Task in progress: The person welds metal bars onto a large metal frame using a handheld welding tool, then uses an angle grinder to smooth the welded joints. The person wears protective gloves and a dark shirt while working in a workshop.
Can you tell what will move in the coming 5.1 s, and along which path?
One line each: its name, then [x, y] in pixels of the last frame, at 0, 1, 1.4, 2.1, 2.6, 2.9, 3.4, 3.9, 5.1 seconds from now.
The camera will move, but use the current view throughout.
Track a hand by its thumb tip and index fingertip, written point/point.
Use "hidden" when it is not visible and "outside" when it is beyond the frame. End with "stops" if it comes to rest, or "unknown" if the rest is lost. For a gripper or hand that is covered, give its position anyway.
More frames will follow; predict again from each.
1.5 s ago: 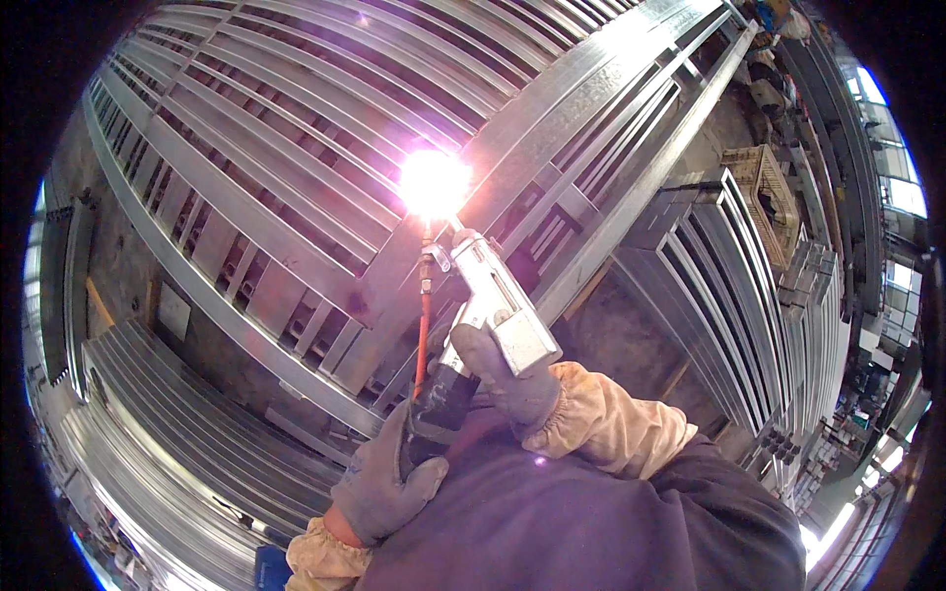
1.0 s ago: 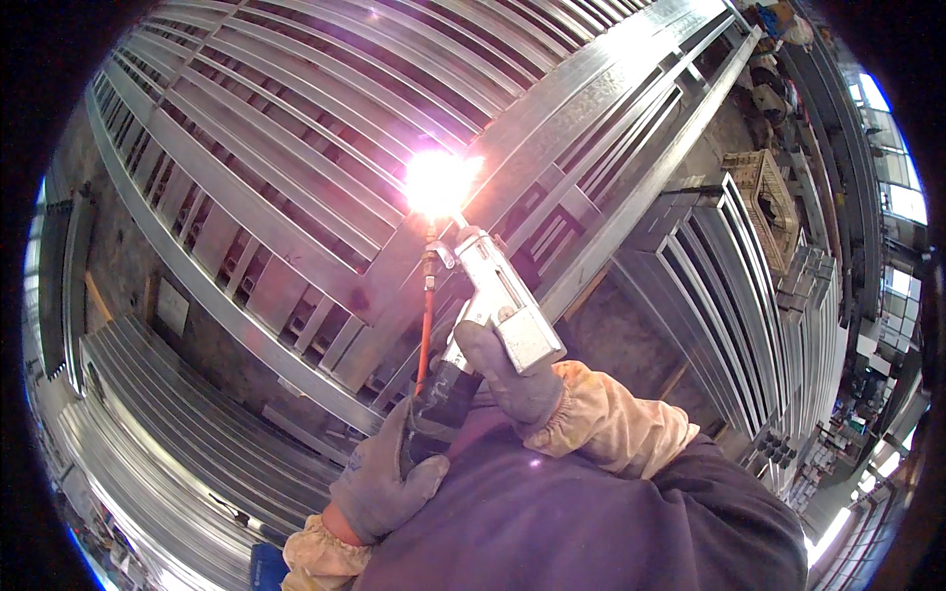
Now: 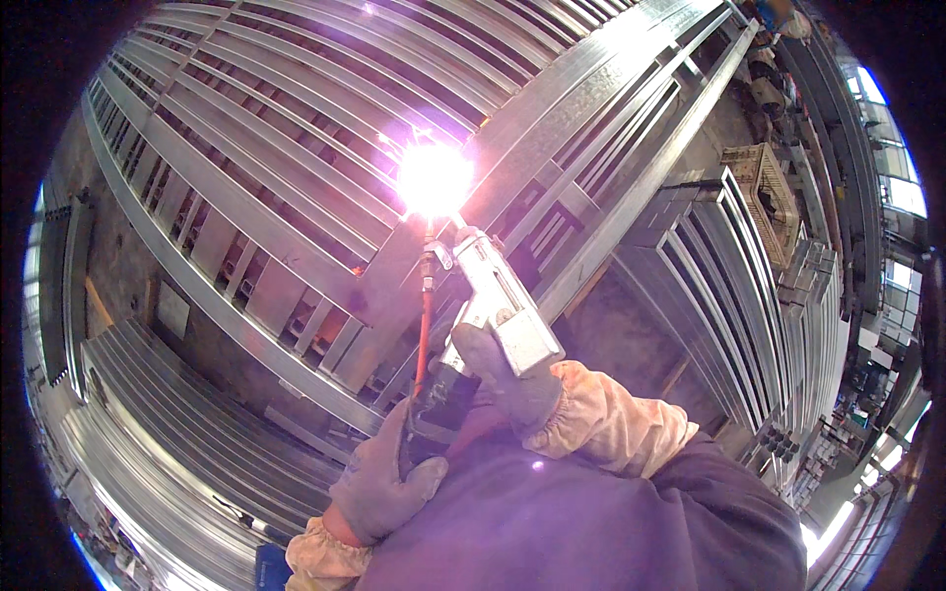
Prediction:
silver handheld laser welding gun: [494, 300] [492, 301] [491, 300] [481, 312] [480, 313] [481, 312] [481, 313] [478, 316] [479, 323]
left hand: [437, 466]/[414, 389] [430, 466]/[413, 390] [428, 466]/[412, 390] [431, 475]/[405, 402] [436, 471]/[404, 410] [436, 472]/[405, 409] [427, 475]/[407, 406] [430, 478]/[409, 408] [432, 481]/[395, 416]
right hand: [453, 337]/[449, 319] [455, 338]/[447, 324] [451, 337]/[446, 322] [440, 355]/[438, 327] [444, 350]/[440, 334] [444, 349]/[441, 328] [443, 351]/[431, 343] [440, 355]/[434, 345] [441, 359]/[433, 340]

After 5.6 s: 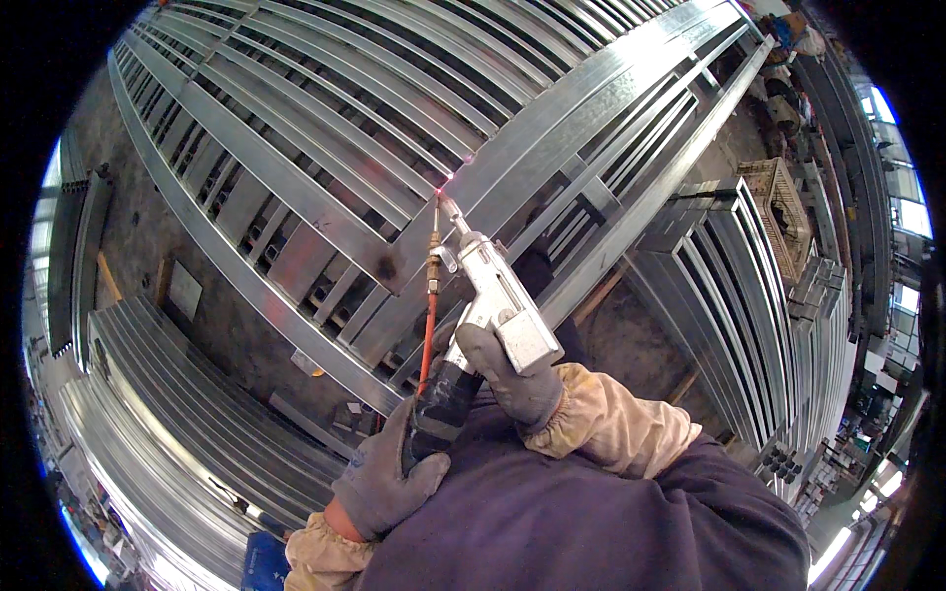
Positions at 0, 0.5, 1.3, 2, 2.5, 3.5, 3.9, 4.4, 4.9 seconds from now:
right hand: [460, 336]/[454, 328] [460, 333]/[453, 326] [457, 336]/[449, 336] [456, 341]/[452, 329] [453, 345]/[447, 340] [451, 347]/[449, 338] [453, 362]/[453, 347] [450, 349]/[444, 343] [447, 351]/[445, 341]

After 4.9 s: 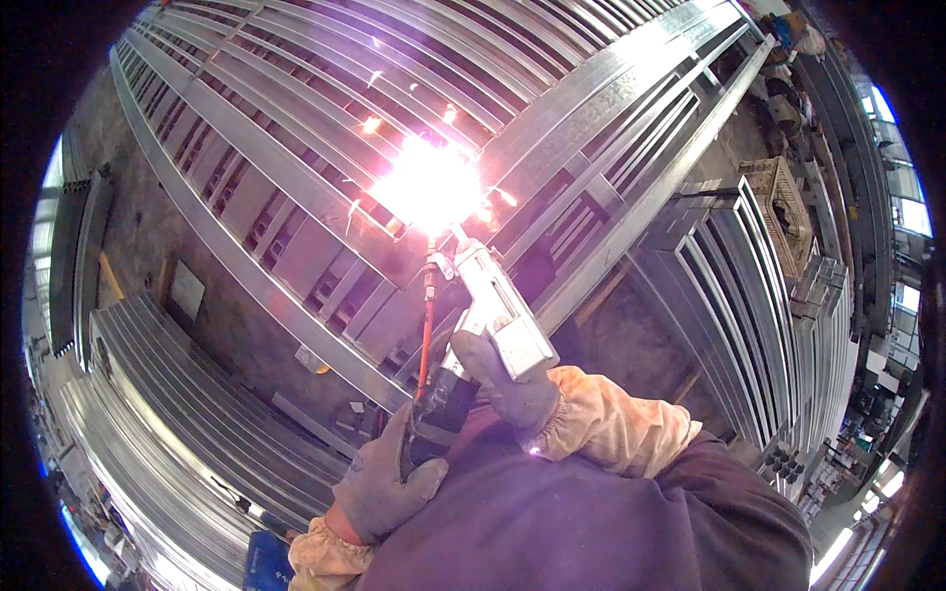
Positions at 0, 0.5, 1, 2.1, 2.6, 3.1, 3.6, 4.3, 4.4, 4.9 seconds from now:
right hand: [452, 344]/[450, 335] [460, 342]/[450, 324] [459, 331]/[458, 315] [459, 335]/[452, 323] [460, 336]/[452, 327] [458, 335]/[449, 330] [459, 336]/[454, 324] [453, 342]/[457, 292] [455, 344]/[458, 288] [458, 336]/[449, 312]

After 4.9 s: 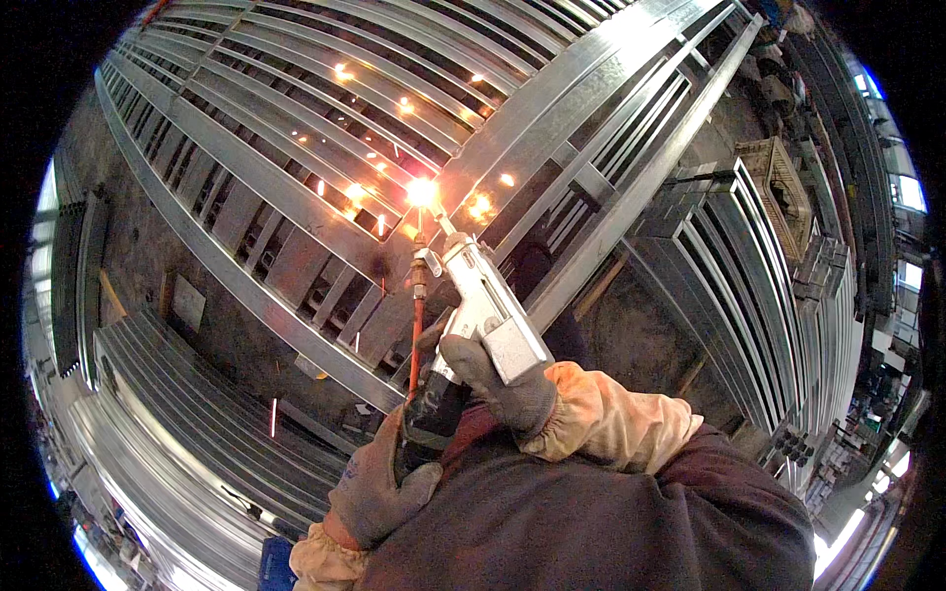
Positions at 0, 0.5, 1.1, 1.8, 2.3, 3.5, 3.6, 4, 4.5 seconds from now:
silver handheld laser welding gun: [482, 304] [502, 284] [497, 280] [497, 282] [497, 284] [496, 287] [497, 289] [476, 321] [464, 324]
left hand: [440, 470]/[413, 402] [446, 448]/[415, 379] [443, 445]/[418, 376] [441, 444]/[417, 377] [443, 445]/[411, 378] [442, 456]/[415, 385] [442, 458]/[412, 387] [435, 477]/[409, 411] [432, 475]/[411, 419]
right hand: [445, 338]/[437, 314] [461, 322]/[460, 286] [460, 310]/[459, 295] [463, 311]/[450, 299] [455, 318]/[451, 288] [455, 324]/[444, 302] [456, 332]/[447, 302] [440, 371]/[434, 316] [434, 365]/[424, 348]

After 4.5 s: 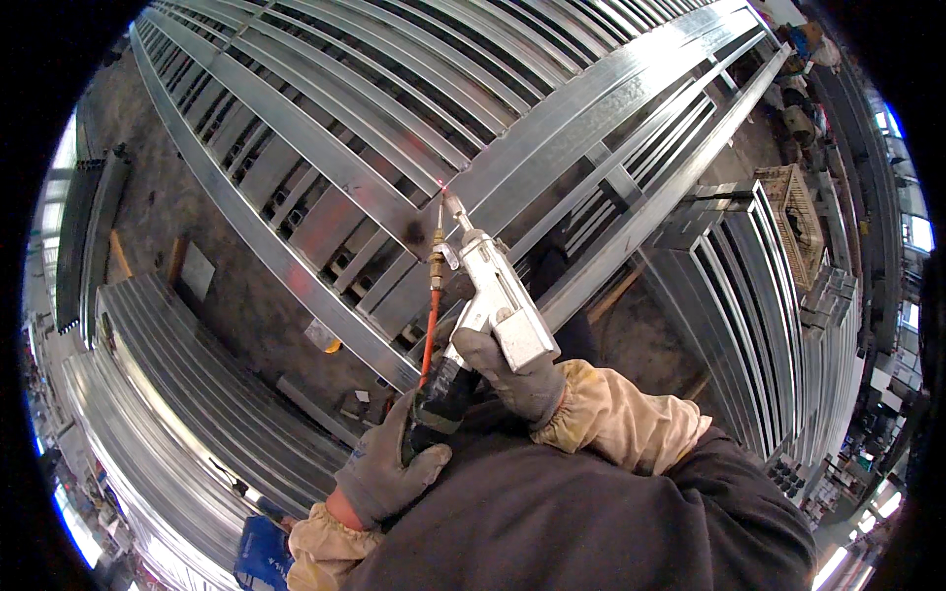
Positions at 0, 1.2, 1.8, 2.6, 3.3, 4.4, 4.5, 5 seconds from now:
silver handheld laser welding gun: [494, 297] [491, 299] [535, 311] [526, 355] [700, 480] [665, 575] [677, 589] [631, 554]
left hand: [443, 452]/[425, 393] [443, 454]/[423, 394] [457, 467]/[438, 394] [462, 478]/[440, 414] [463, 539]/[457, 485] [437, 230]/[450, 187] [427, 229]/[442, 188] [358, 319]/[369, 280]
right hand: [462, 331]/[451, 317] [455, 333]/[457, 315] [503, 343]/[492, 322] [505, 368]/[479, 344] [659, 535]/[638, 471] [652, 581]/[653, 527] outside/[669, 543] outside

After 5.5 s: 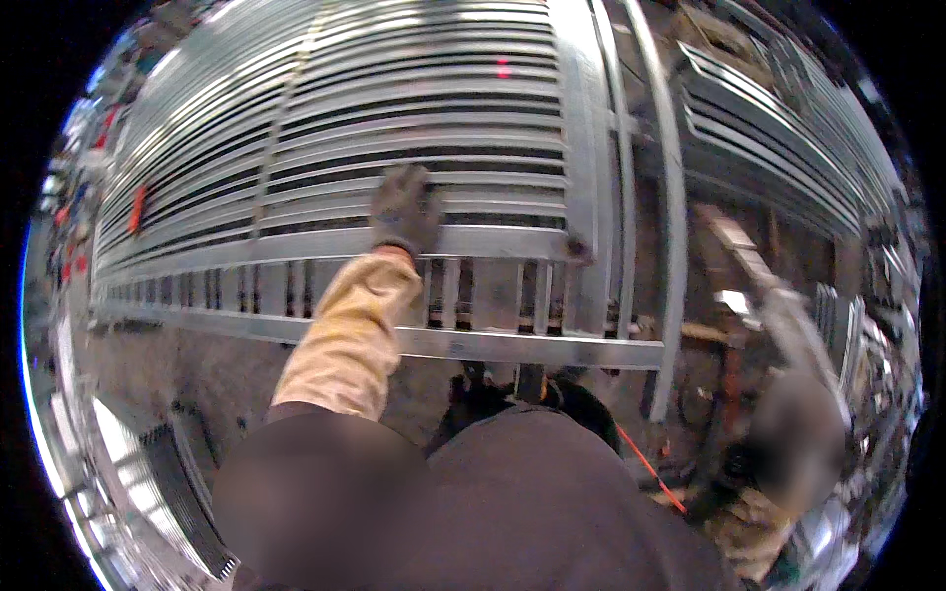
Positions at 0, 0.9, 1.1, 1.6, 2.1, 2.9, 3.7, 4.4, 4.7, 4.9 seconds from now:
silver handheld laser welding gun: [788, 328] [657, 269] [653, 267] [650, 266] [651, 267] [625, 292] [611, 289] [602, 283] stops
left hand: [436, 196]/[426, 174] [421, 185]/[412, 154] unknown
right hand: [763, 380]/[760, 354] [650, 295]/[645, 285] [646, 289]/[640, 283] [640, 284]/[636, 279] [643, 285]/[640, 276] [603, 314]/[615, 290] [580, 308]/[605, 252] [579, 312]/[605, 251] [574, 310]/[608, 257] [573, 317]/[607, 260]

